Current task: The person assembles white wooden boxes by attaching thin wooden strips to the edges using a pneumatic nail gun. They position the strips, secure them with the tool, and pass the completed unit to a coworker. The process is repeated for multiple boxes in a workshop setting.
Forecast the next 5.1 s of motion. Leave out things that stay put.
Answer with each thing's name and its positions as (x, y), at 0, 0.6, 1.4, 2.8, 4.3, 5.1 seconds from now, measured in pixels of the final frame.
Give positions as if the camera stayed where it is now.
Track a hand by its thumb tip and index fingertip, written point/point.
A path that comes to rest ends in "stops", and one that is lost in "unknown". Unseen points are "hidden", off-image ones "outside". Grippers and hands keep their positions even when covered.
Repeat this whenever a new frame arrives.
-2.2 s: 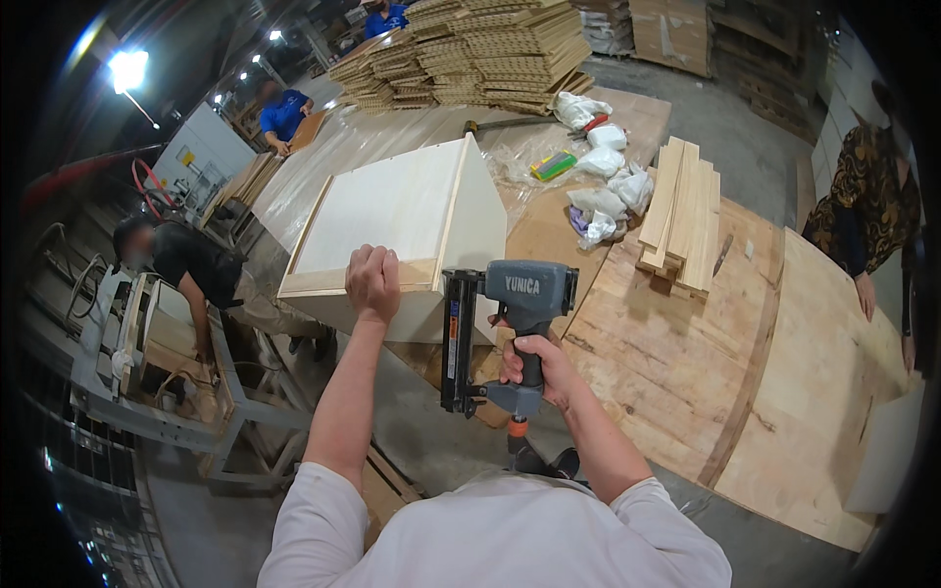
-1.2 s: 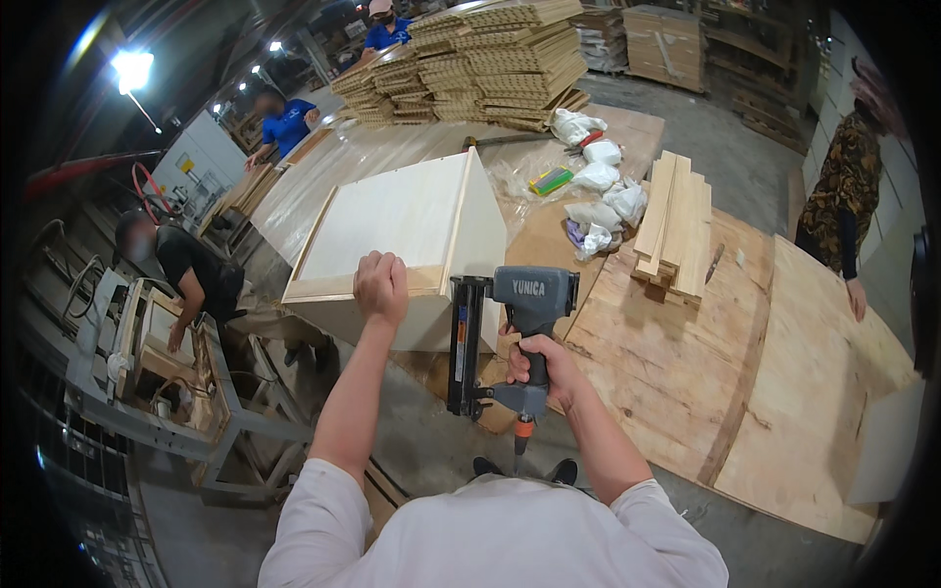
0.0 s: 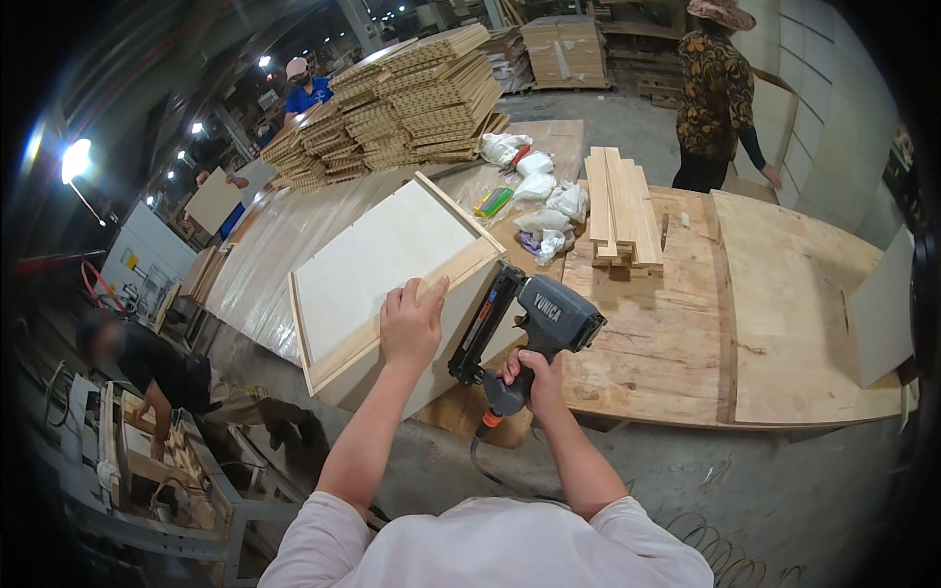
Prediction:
grey pneumatic nail gun: (532, 329) (527, 331) (501, 338) (487, 371) (455, 411) (468, 434)
white wooden box with edge strips: (403, 287) (412, 288) (415, 286) (425, 282) stops
left hand: (439, 304)/(447, 282) (435, 293)/(433, 268) (409, 321)/(409, 301) (399, 349)/(381, 319) (363, 360)/(349, 326) (368, 347)/(346, 330)
right hand: (521, 351)/(519, 360) (523, 354)/(506, 331) (493, 359)/(492, 354) (478, 401)/(467, 367) (447, 439)/(442, 438) (445, 462)/(446, 461)

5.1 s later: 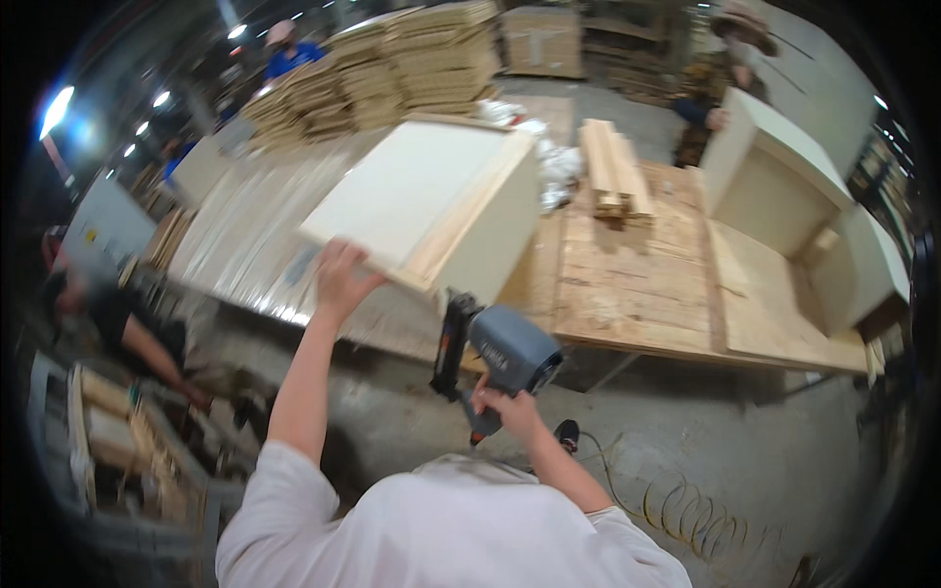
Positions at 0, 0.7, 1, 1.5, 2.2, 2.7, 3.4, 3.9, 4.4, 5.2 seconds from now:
grey pneumatic nail gun: (500, 359) (529, 343) (527, 332) (523, 324) (725, 338) (754, 306) (795, 328) (821, 320) stops
white wooden box with edge strips: (429, 218) (415, 226) (417, 226) (411, 230) (407, 230) (408, 229) (451, 201) stops
left hand: (383, 278)/(361, 258) (448, 271)/(446, 248) (450, 270)/(448, 249) (445, 272)/(446, 248) (401, 272)/(400, 275) (370, 269)/(374, 272) (710, 202)/(710, 192) (807, 163)/(800, 146) (791, 122)/(778, 109) (821, 158)/(822, 143)
right hand: (478, 392)/(478, 392) (500, 372)/(506, 368) (496, 358)/(501, 351) (495, 348)/(501, 345) (716, 341)/(722, 331) (748, 316)/(752, 301) (793, 328)/(793, 326) (820, 321)/(819, 317) stops

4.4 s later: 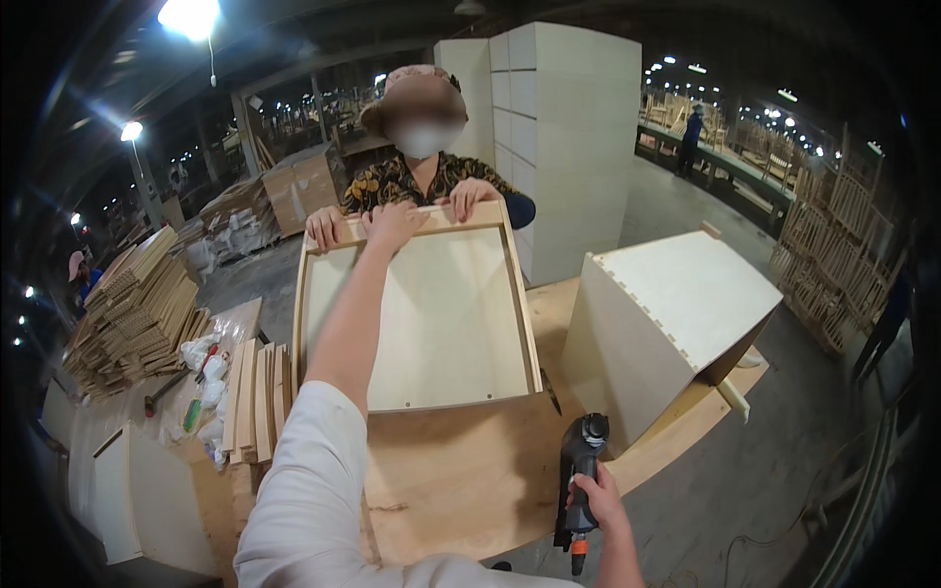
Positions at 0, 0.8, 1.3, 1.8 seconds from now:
left hand: (430, 216)/(415, 206) (488, 238)/(488, 209) (500, 216)/(467, 199) (451, 286)/(439, 244)

